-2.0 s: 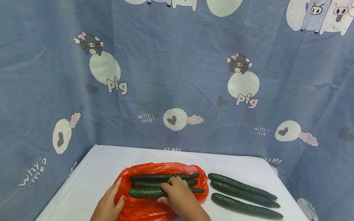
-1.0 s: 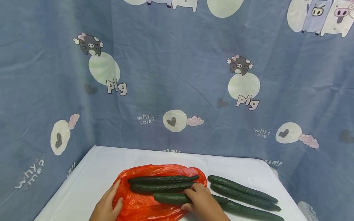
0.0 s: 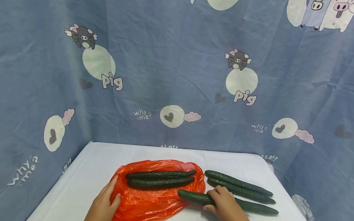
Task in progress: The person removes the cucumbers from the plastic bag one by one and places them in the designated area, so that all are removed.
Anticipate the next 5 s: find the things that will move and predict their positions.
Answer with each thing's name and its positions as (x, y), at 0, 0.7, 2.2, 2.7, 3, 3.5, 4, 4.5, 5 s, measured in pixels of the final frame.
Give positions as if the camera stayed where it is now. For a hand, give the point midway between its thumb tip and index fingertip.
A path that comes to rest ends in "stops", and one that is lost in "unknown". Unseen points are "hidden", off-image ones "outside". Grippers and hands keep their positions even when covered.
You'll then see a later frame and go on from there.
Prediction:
dark green cucumber: (213, 200) (235, 209) hidden hidden (230, 216) stops
right hand: (199, 202) (219, 208) unknown

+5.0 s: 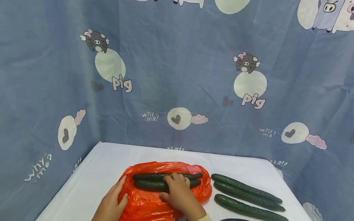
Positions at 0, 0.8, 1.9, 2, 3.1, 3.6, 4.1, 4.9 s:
dark green cucumber: (166, 185) (167, 185) (176, 174) (181, 173) (224, 172) (242, 174) stops
right hand: (155, 188) (156, 185) (168, 174) (172, 172) (210, 169) (226, 172) stops

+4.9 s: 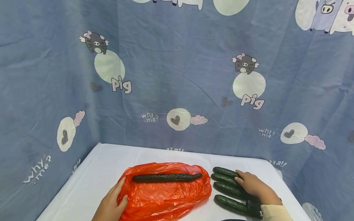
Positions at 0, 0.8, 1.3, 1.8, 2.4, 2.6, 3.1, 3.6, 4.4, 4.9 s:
right hand: (228, 174) (213, 170) (195, 171) (175, 174) (158, 179) (156, 177) (152, 178) stops

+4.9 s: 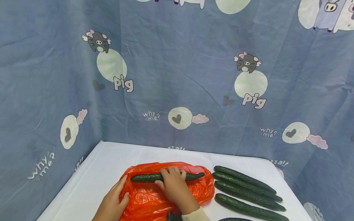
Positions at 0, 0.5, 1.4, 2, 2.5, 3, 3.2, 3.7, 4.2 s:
slim dark green cucumber: (167, 177) (170, 182) (201, 195) (219, 209) outside outside outside outside hidden
right hand: (152, 177) (155, 181) (184, 191) (199, 205) (215, 217) outside unknown

